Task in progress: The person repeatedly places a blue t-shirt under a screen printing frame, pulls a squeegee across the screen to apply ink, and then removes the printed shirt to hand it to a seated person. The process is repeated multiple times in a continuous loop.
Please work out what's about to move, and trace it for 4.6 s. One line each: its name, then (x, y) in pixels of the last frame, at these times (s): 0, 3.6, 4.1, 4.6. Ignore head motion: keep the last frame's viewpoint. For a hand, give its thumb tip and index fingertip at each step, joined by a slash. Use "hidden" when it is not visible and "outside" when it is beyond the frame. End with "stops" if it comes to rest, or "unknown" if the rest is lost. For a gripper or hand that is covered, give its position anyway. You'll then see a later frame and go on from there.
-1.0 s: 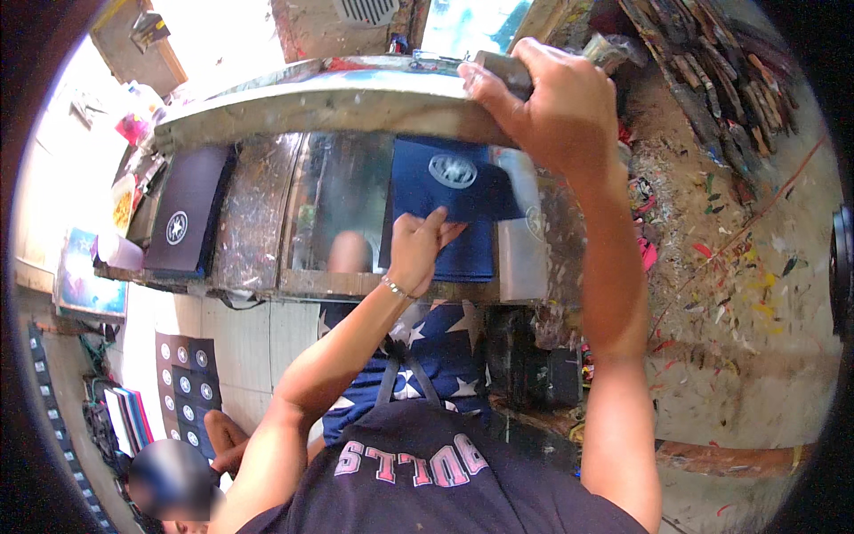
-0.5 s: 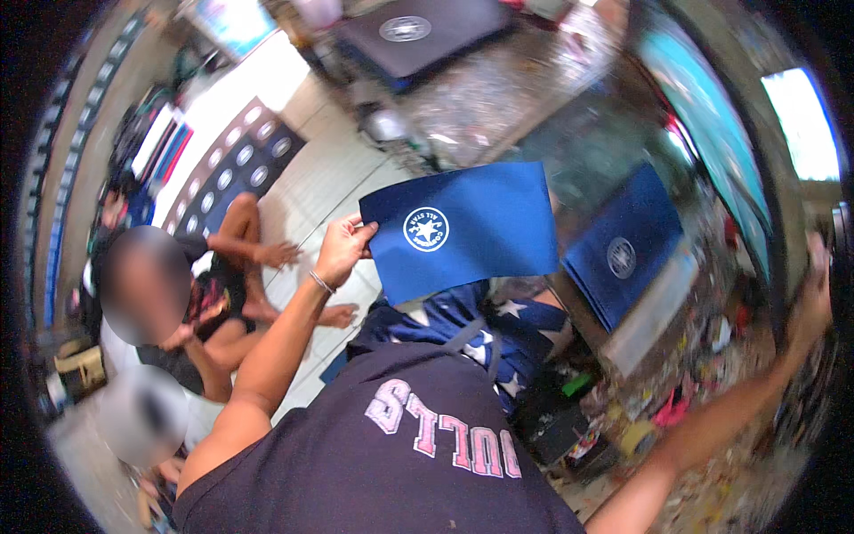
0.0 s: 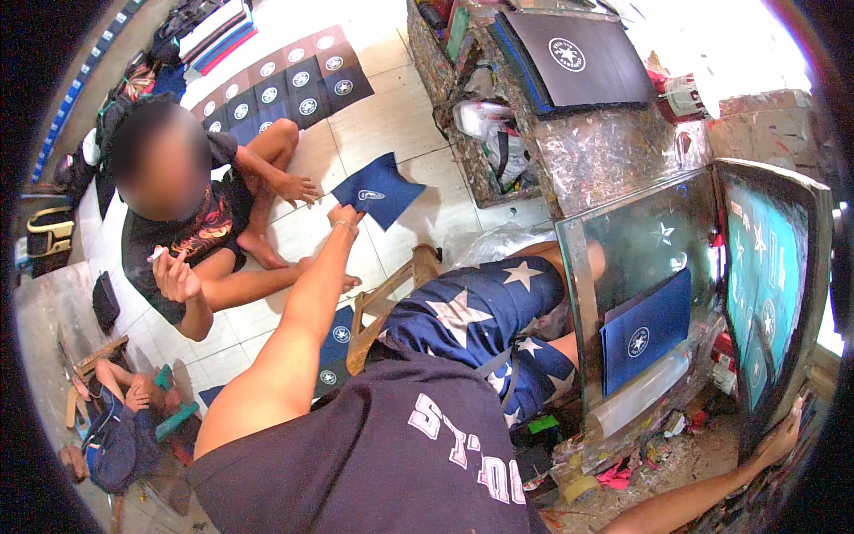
wooden screen printing frame: (767, 287) hidden (766, 332) (658, 284)
blue fabric piece with white logo: (646, 330) (635, 318) (696, 386) hidden
translucent plastic sheet with logo: (640, 398) (626, 371) (657, 408) (657, 408)
left hand: (350, 206)/(350, 197) (592, 308)/(624, 288) (719, 340)/(761, 301) (556, 300)/(580, 291)

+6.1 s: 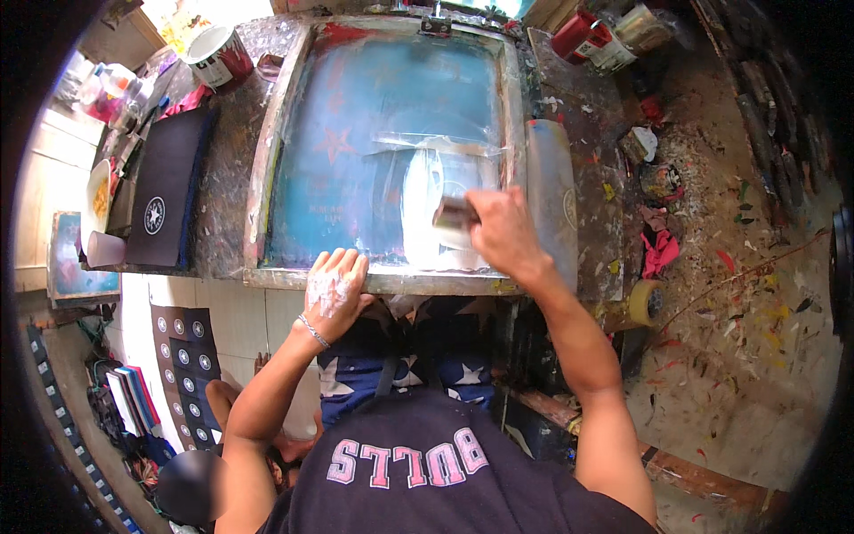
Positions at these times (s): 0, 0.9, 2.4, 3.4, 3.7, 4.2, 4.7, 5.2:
wooden screen printing frame: (390, 154) (394, 153) (378, 82) (432, 28) outside outside outside (488, 2)
wooden squeegee: (464, 215) (456, 251) (583, 59) (621, 9) hidden hidden hidden hidden
blue fabric piece with white logo: hidden hidden (456, 171) (356, 271) (291, 347) (262, 351) (289, 354) (289, 354)
left hand: (368, 299)/(362, 269) (368, 295)/(358, 271) (422, 174)/(406, 176) (322, 333)/(332, 337) (257, 386)/(265, 386) (264, 367)/(264, 362) (316, 373)/(319, 371) (562, 319)/(571, 269)
right hand: (476, 212)/(471, 201) (452, 261)/(462, 246) (524, 53)/(596, 65) outside/(632, 5) outside unknown

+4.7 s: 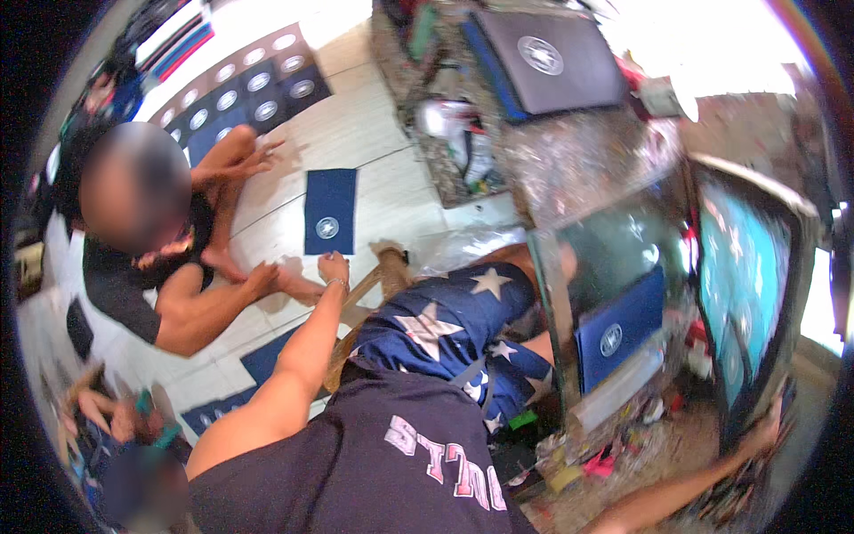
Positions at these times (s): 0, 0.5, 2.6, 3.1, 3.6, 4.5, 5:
wooden screen printing frame: (741, 280) (740, 339) hidden hidden hidden (627, 279) (623, 277)
wooden squeegee: hidden hidden hidden hidden hidden (598, 350) (631, 316)
blue fabric piece with white logo: (619, 328) (619, 328) (608, 316) (608, 317) (681, 392) stops
translucent plastic sheet with logo: (622, 388) (622, 388) (609, 371) (610, 371) (670, 454) stops
left hand: (332, 251)/(333, 252) (569, 445)/(596, 427) (556, 311)/(596, 281) (561, 310)/(595, 284) (670, 388)/(715, 375) (528, 308)/(549, 297) (523, 305)/(547, 295)
right hand: (773, 406)/(775, 394) (798, 381)/(789, 376) unknown

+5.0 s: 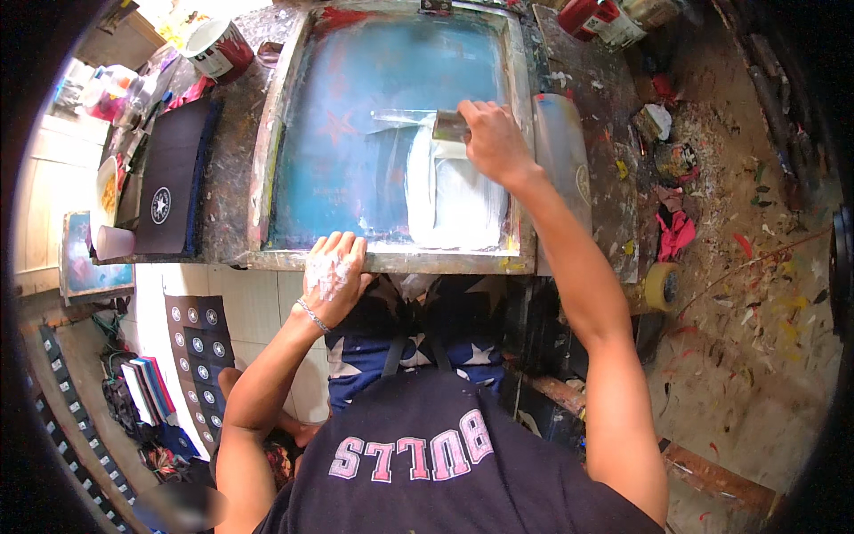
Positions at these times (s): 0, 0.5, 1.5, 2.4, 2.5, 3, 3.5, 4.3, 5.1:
wooden screen printing frame: (394, 133) (395, 131) (365, 81) (349, 37) (355, 42) (356, 17) outside outside outside
wooden squeegee: (460, 128) (459, 228) (549, 88) (553, 17) (555, 14) outside outside hidden hidden
blue fabric piece with white logo: (485, 164) (485, 164) (485, 164) (470, 165) (494, 169) (455, 134) (450, 127) (451, 167) (380, 244)
left hand: (364, 278)/(358, 253) (363, 271)/(357, 249) (405, 202)/(394, 177) (510, 101)/(509, 84) (463, 114)/(465, 96) (401, 129)/(380, 136) (423, 102)/(415, 88) (367, 250)/(372, 242) (336, 297)/(338, 289)
right hand: (473, 130)/(463, 121) (463, 230)/(461, 221) (487, 91)/(570, 78) (499, 19)/outside (495, 15)/(564, 0) outside outside outside unknown

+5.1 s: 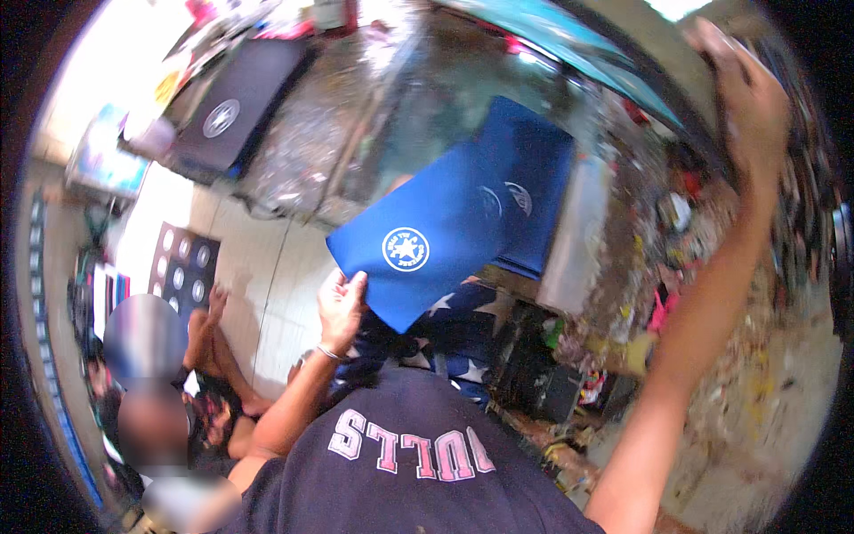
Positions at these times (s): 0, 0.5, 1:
wooden screen printing frame: (621, 60) (610, 17) outside
blue fabric piece with white logo: (420, 238) (282, 286) (266, 292)
left hand: (362, 273)/(364, 267) (245, 315)/(253, 312) (256, 308)/(259, 306)

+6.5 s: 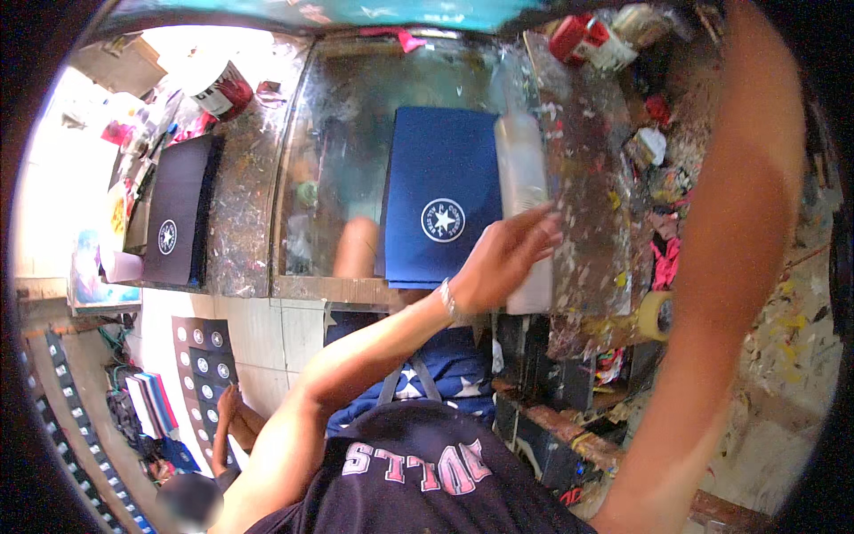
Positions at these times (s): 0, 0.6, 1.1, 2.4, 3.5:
wooden screen printing frame: (427, 13) (380, 175) (379, 174) (380, 183) (385, 180)
wooden squeegee: hidden (451, 262) (454, 238) (425, 245) (464, 209)
left hand: (537, 235)/(531, 206) (362, 308)/(355, 283) (370, 311)/(360, 291) (364, 310)/(353, 289) (365, 317)/(355, 297)
right hand: outside (446, 280)/(455, 259) (467, 248)/(461, 229) (438, 246)/(434, 237) (480, 214)/(464, 199)

